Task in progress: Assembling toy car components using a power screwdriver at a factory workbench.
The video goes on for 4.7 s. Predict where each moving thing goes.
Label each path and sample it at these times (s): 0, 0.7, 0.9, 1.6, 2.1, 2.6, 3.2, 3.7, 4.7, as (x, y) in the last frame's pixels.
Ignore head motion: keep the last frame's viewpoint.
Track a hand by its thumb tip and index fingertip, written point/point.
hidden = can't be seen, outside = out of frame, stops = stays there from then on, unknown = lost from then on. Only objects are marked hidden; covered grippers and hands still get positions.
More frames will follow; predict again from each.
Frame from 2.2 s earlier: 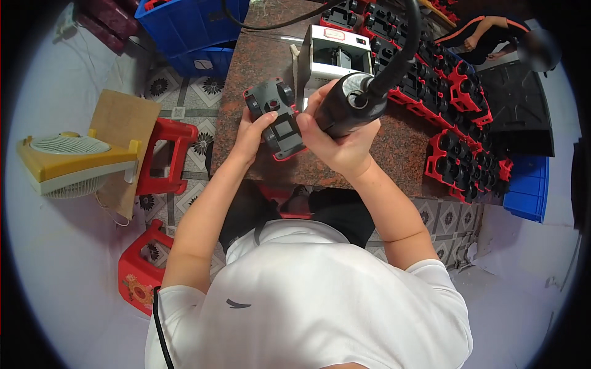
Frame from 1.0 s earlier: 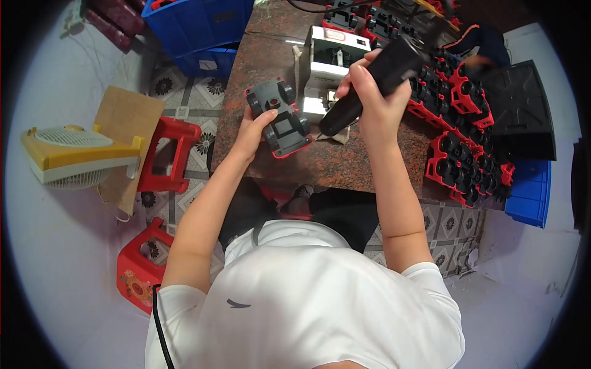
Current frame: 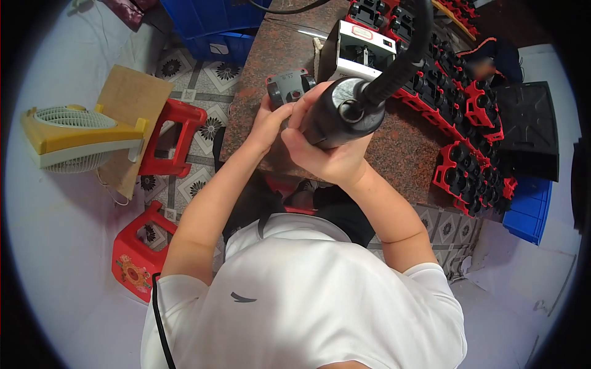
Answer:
black electric screwdriver: (340, 113) (409, 94) (408, 96) (367, 29) (361, 27) (349, 22) (403, 33) (406, 88) (313, 28)
red and black toy car: (289, 97) (297, 111) (297, 111) (299, 116) (300, 116) (301, 116) (301, 116) (298, 115) (302, 119)
right hand: (281, 141)/(303, 100) (382, 75)/(404, 77) (379, 81)/(402, 71) (335, 11)/(360, 8) (332, 12)/(352, 9) (312, 13)/(338, 6) (359, 22)/(381, 10) (374, 79)/(396, 66) (270, 32)/(301, 10)

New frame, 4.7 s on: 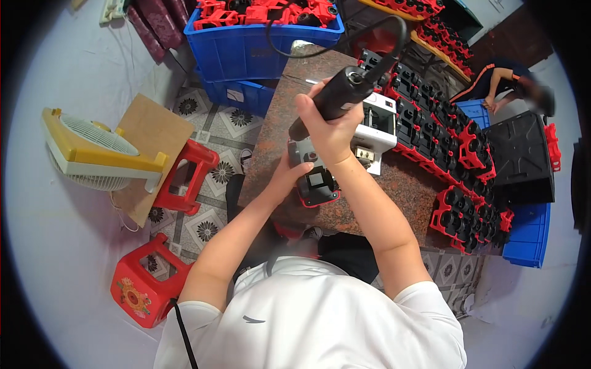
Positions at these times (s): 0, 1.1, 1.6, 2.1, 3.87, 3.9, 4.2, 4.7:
black electric screwdriver: (331, 100) (317, 90) (425, 183) (389, 176) (457, 216) (452, 210) (428, 159) (407, 151)
red and black toy car: (313, 172) (315, 173) (224, 107) outside hidden hidden hidden hidden
red and black toy car: hidden hidden hidden hidden (306, 215) (298, 208) (294, 154) (299, 154)
left hand: (311, 165)/(303, 146) (312, 165)/(306, 145) (214, 103)/(225, 98) outside (313, 211)/(319, 199) (300, 203)/(305, 192) (290, 149)/(293, 146) (298, 148)/(294, 139)
right hand: (297, 100)/(322, 83) (286, 90)/(307, 76) (418, 189)/(435, 161) (377, 181)/(393, 161) (434, 226)/(452, 195) (429, 218)/(450, 188) (399, 151)/(425, 139) (380, 140)/(408, 133)

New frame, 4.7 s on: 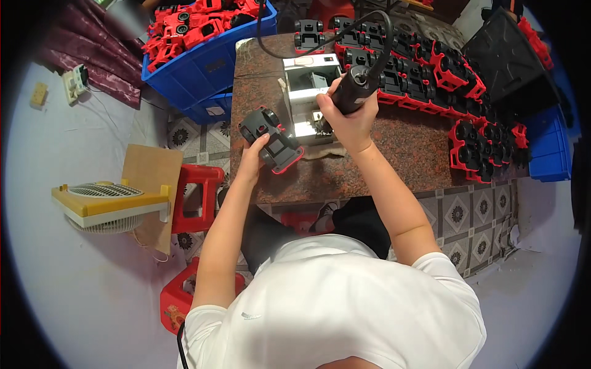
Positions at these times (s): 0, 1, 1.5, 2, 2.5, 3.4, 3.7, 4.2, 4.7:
black electric screwdriver: (349, 95) (336, 102) (314, 111) (307, 101) (342, 94) (293, 123) (273, 134) (322, 95) (344, 99)
right hand: (316, 97)/(341, 77) (302, 102)/(321, 78) (285, 121)/(293, 96) (282, 117)/(289, 92) (321, 91)/(332, 75) (263, 141)/(269, 113) (245, 157)/(247, 130) (284, 107)/(300, 74) (318, 100)/(332, 81)

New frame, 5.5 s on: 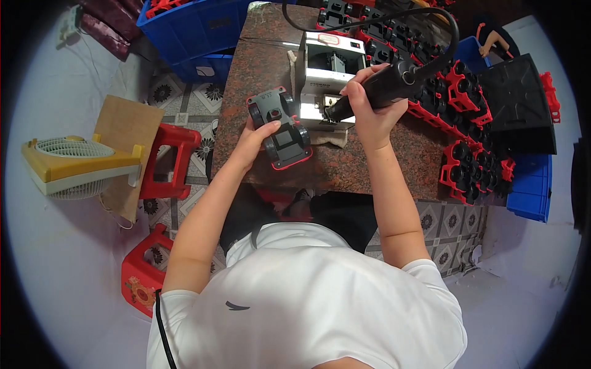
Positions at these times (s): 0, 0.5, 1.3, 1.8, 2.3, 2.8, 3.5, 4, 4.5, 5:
black electric screwdriver: (374, 91) (380, 81) (375, 76) (383, 95) (387, 95) (376, 77) (346, 54) (331, 50) (320, 47) (377, 80)
red and black toy car: (279, 127) (279, 128) (280, 127) (281, 129) (275, 129) (275, 127) (284, 138) stops
left hand: (278, 123)/(270, 112) (278, 123)/(271, 112) (277, 123)/(270, 112) (278, 125)/(273, 114) (271, 123)/(267, 111) (271, 123)/(267, 112) (281, 134)/(277, 120) stops
right hand: (348, 82)/(368, 67) (350, 71)/(371, 57) (349, 63)/(365, 53) (352, 84)/(376, 77) (353, 89)/(379, 73) (342, 75)/(366, 64) (310, 46)/(334, 33) (292, 46)/(318, 33) (275, 51)/(304, 35) (345, 73)/(368, 59)

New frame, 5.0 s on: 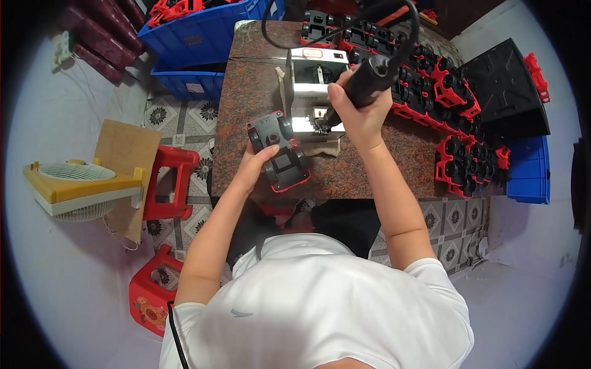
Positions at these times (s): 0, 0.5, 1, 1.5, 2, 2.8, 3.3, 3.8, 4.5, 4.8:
black electric screwdriver: (360, 89) (354, 81) (363, 96) (369, 97) (355, 87) (280, 69) (263, 75) (260, 77) (364, 147) (406, 167)
left hand: (276, 147)/(270, 134) (276, 148)/(270, 136) (275, 148)/(270, 136) (275, 146)/(270, 136) (275, 145)/(271, 134) (278, 148)/(273, 131) (278, 150)/(272, 131) (282, 147)/(272, 125) (274, 145)/(267, 132) (234, 107)/(231, 103)
right hand: (330, 86)/(350, 69) (328, 72)/(346, 63) (332, 91)/(355, 82) (338, 91)/(359, 86) (332, 82)/(349, 69) (243, 79)/(262, 54) (228, 90)/(246, 67) (228, 88)/(247, 67) (332, 154)/(353, 124) (386, 170)/(402, 142)

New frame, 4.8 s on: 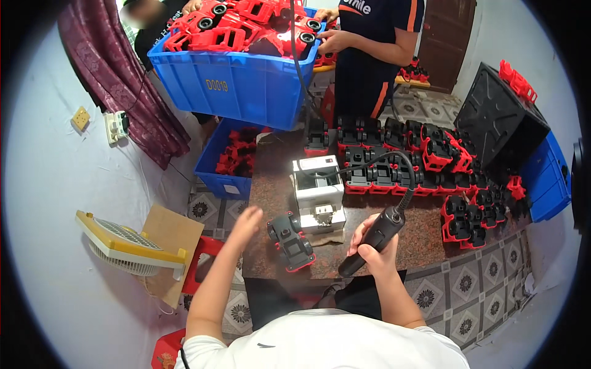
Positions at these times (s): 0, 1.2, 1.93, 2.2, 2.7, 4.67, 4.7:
black electric screwdriver: (373, 241) (374, 247) (359, 256) (364, 249) (363, 246) (362, 257) (361, 255)
red and black toy car: (291, 242) (291, 242) (291, 242) (291, 242) (292, 244) (267, 159) (269, 157)
red and black toy car: (317, 138) (266, 167) (258, 245) (260, 242) stops
left hand: (259, 211)/(257, 207) (259, 166)/(259, 161) (253, 252)/(245, 239) (245, 242)/(250, 238) (296, 277)/(293, 253) (264, 180)/(263, 167) (267, 177)/(268, 164)
right hand: (357, 246)/(367, 222) (359, 257)/(367, 233) (343, 264)/(351, 242) (347, 259)/(356, 234) (345, 255)/(353, 232) (344, 266)/(352, 241) (344, 265)/(352, 241)

